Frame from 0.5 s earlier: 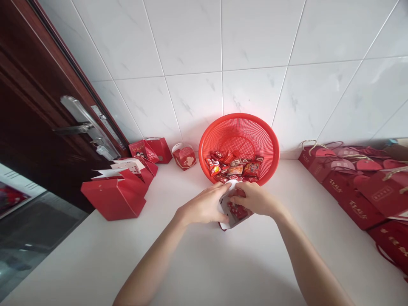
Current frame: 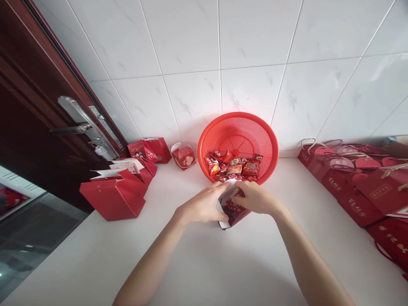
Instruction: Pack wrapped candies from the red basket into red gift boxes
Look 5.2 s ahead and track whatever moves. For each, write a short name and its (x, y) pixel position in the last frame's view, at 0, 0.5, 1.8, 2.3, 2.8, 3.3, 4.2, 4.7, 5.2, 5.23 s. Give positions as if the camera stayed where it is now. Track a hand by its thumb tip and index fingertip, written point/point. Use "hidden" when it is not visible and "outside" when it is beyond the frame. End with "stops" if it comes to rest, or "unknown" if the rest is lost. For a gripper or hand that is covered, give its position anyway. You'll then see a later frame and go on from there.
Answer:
red gift box with cord handles: (234, 208) (233, 208) (248, 215) (258, 216) (258, 215) (254, 218) (254, 221) (251, 223) stops
left hand: (227, 219)/(235, 180) (227, 220)/(236, 184) (249, 217)/(247, 185) (248, 207)/(253, 188) (249, 207)/(256, 194) (248, 205)/(254, 203) (250, 212)/(250, 207) (247, 214)/(251, 210) (233, 214)/(238, 192) (232, 218)/(238, 194)
right hand: (236, 199)/(238, 199) (236, 202)/(227, 202) (265, 215)/(264, 219) (278, 213)/(271, 205) (278, 212)/(265, 208) (263, 205)/(259, 197) (267, 202)/(258, 203) (260, 213)/(253, 207) (265, 208)/(267, 215) (265, 209)/(267, 214)

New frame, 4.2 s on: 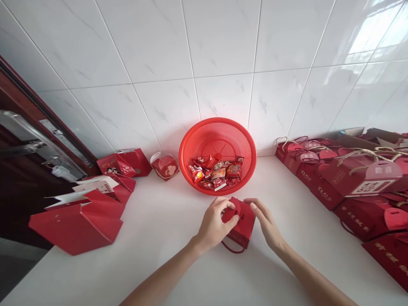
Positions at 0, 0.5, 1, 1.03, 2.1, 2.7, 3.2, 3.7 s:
red gift box with cord handles: (240, 224) (237, 226) (235, 226) (235, 226) (231, 213) (237, 220) (250, 207) (253, 210)
left hand: (235, 215)/(235, 211) (232, 218)/(236, 213) (219, 221)/(223, 197) (219, 225)/(223, 199) (209, 204)/(214, 187) (243, 179)/(248, 169) (247, 195)/(239, 169) (244, 205)/(243, 199)
right hand: (250, 202)/(243, 205) (245, 215)/(238, 210) (249, 209)/(252, 215) (249, 209)/(252, 215) (264, 191)/(261, 187) (240, 192)/(235, 179) (248, 179)/(246, 173) (249, 190)/(248, 184)

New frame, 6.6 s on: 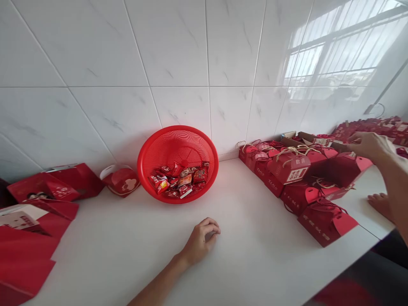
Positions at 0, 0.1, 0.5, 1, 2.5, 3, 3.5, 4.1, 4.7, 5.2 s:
red gift box with oval window: (19, 268) (19, 268) (19, 268) (19, 268) hidden (52, 270) (176, 223) (180, 231) (176, 233) (176, 233)
dark red candy packet with gold lettering: hidden hidden hidden hidden hidden hidden (195, 176) (198, 177) (200, 177) (195, 166)
left hand: (215, 234)/(221, 238) (215, 236)/(222, 238) (215, 238)/(221, 237) (109, 213)/(120, 211) unknown
right hand: (347, 142)/(346, 140) (333, 137)/(332, 133) (229, 224)/(223, 228) outside outside (161, 231)/(160, 229) (178, 201)/(181, 200) (185, 189)/(182, 186) (206, 179)/(198, 173) (197, 169)/(195, 165)

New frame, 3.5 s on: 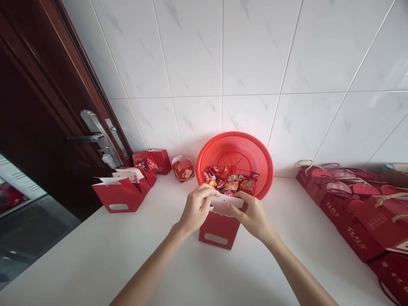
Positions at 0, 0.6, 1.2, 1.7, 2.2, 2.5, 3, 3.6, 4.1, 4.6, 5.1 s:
red gift box with oval window: (220, 224) (223, 234) stops
dark red candy packet with gold lettering: (247, 185) (247, 185) (247, 186) (245, 173) (233, 180) (226, 180) (226, 177) (231, 177) (228, 180) (238, 176) (261, 163)
left hand: (212, 192)/(220, 199) (215, 217)/(225, 213) (218, 207)/(226, 208) (217, 191)/(226, 189) (218, 187)/(221, 187) (223, 177)/(222, 181) (222, 171)/(221, 180) (223, 185)/(225, 161) (223, 179)/(222, 162) (231, 182)/(232, 176) (217, 169)/(220, 167)
right hand: (227, 204)/(229, 204) (236, 195)/(233, 191) (253, 190)/(245, 180) (247, 176)/(245, 171) (237, 179)/(235, 179) (231, 178)/(231, 179) (233, 176)/(232, 175) (238, 178)/(239, 167) (233, 183)/(230, 177) (240, 172)/(239, 169) (263, 162)/(264, 162)

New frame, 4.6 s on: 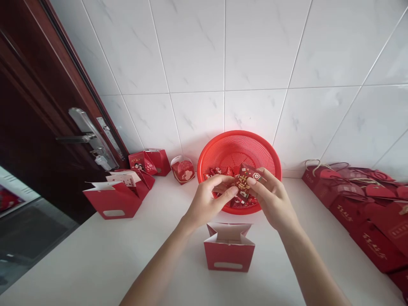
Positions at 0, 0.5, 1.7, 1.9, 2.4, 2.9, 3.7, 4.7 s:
dark red candy packet with gold lettering: (246, 182) (273, 167) (264, 177) (262, 178) (258, 179) (260, 180) (257, 184) (273, 178)
small red candy with white emblem: hidden hidden (218, 179) (223, 182) (222, 185) (222, 180) (236, 175) (261, 174)
left hand: (238, 188)/(238, 181) (222, 173)/(224, 170) (219, 181)/(222, 186) (218, 178)/(221, 181) (218, 176)/(220, 178) (219, 174)/(221, 174) (233, 184)/(234, 176) (228, 204)/(229, 204)
right hand: (249, 177)/(247, 174) (275, 165)/(276, 165) (262, 168)/(259, 168) (259, 168)/(256, 169) (254, 169)/(250, 172) (256, 170)/(252, 171) (251, 173)/(250, 173) (269, 167)/(269, 167)

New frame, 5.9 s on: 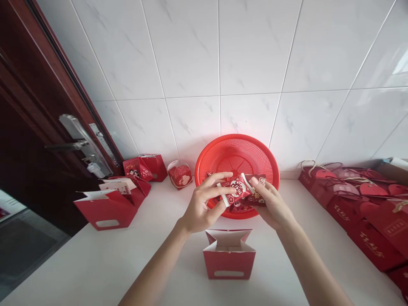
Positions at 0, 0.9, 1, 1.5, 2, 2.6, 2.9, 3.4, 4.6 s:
red candy packet with white edges: (236, 190) (234, 187) (228, 183) (228, 186) (230, 189) (226, 184) (232, 186) (240, 191) (235, 189)
left hand: (225, 198)/(238, 193) (235, 192)/(232, 182) (232, 188)/(229, 178) (232, 187)/(230, 180) (232, 190)/(230, 185) (228, 186)/(224, 179) (232, 190)/(228, 178) (233, 190)/(231, 182) (231, 190)/(227, 177)
right hand: (249, 177)/(241, 179) (249, 181)/(247, 177) (247, 180)/(244, 178) (235, 193)/(237, 184) (237, 194)/(235, 187) (234, 193)/(232, 186) (239, 192)/(237, 189) (247, 190)/(242, 184) (242, 198)/(237, 187)

